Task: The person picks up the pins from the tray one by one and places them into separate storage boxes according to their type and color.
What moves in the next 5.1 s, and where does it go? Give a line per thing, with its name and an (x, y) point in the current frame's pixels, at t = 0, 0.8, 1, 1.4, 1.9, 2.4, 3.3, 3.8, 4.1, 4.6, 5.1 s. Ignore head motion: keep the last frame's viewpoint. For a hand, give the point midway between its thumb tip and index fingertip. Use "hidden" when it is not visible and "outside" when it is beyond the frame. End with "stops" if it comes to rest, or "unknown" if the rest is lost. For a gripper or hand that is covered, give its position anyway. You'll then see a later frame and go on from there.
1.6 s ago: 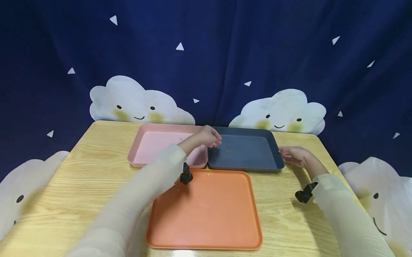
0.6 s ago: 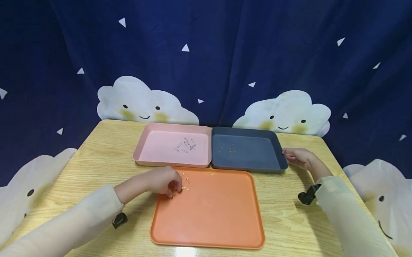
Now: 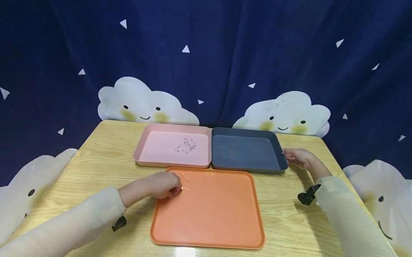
gold safety pin: hidden (179, 193) (182, 191) (188, 183) (202, 175) (218, 162) (230, 146) hidden hidden hidden hidden
left hand: (172, 193) (182, 195) (183, 192) (189, 182) (204, 175) (219, 163) (232, 144) (229, 138) (229, 141) (211, 166) (189, 188)

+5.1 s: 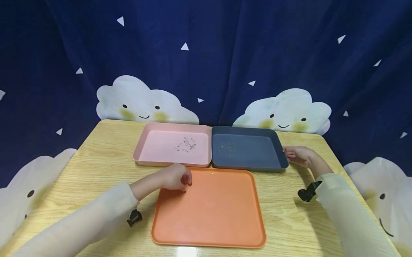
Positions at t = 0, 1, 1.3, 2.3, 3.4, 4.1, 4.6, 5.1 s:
gold safety pin: hidden hidden (192, 186) (196, 173) (217, 153) hidden hidden hidden
left hand: (189, 187) (190, 185) (194, 182) (200, 169) (223, 150) unknown

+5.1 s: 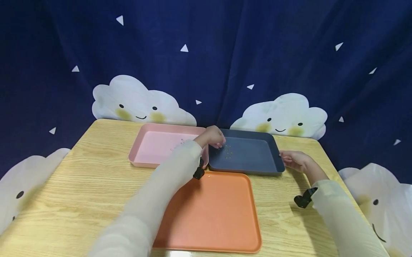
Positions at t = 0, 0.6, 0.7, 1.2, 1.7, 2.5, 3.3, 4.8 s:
gold safety pin: hidden hidden hidden hidden hidden (216, 185) (212, 193) (216, 153)
left hand: (225, 144) (213, 170) (211, 175) (208, 184) (208, 189) (213, 186) (216, 192) (219, 154)

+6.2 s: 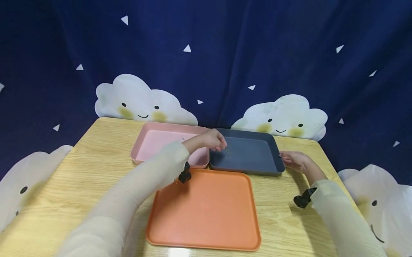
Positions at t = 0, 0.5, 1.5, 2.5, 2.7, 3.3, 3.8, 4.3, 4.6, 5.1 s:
gold safety pin: hidden hidden hidden (183, 182) (186, 183) (202, 175) (207, 166) (214, 154) (219, 147) (225, 142)
left hand: (226, 147) (196, 177) (177, 181) (187, 182) (191, 180) (205, 172) (210, 164) (218, 153) (224, 147) (228, 142)

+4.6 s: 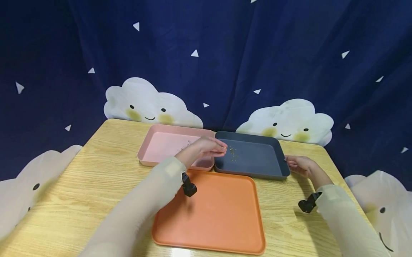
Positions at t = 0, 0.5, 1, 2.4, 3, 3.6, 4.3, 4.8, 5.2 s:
gold safety pin: hidden hidden hidden hidden hidden (197, 184) (200, 187) (205, 176) (212, 166)
left hand: (229, 149) (233, 145) (232, 146) (212, 174) (194, 184) (198, 185) (204, 186) (209, 175) (214, 167)

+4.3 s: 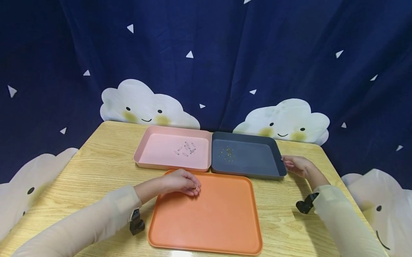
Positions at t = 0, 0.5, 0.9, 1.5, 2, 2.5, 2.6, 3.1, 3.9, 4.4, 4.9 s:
gold safety pin: (196, 188) (202, 176) (208, 167) (216, 159) (225, 151) (228, 153) (227, 153) hidden hidden hidden hidden
left hand: (201, 187) (206, 176) (211, 168) (219, 160) (228, 152) (230, 152) (229, 152) (225, 149) (218, 157) (184, 179) (185, 182)

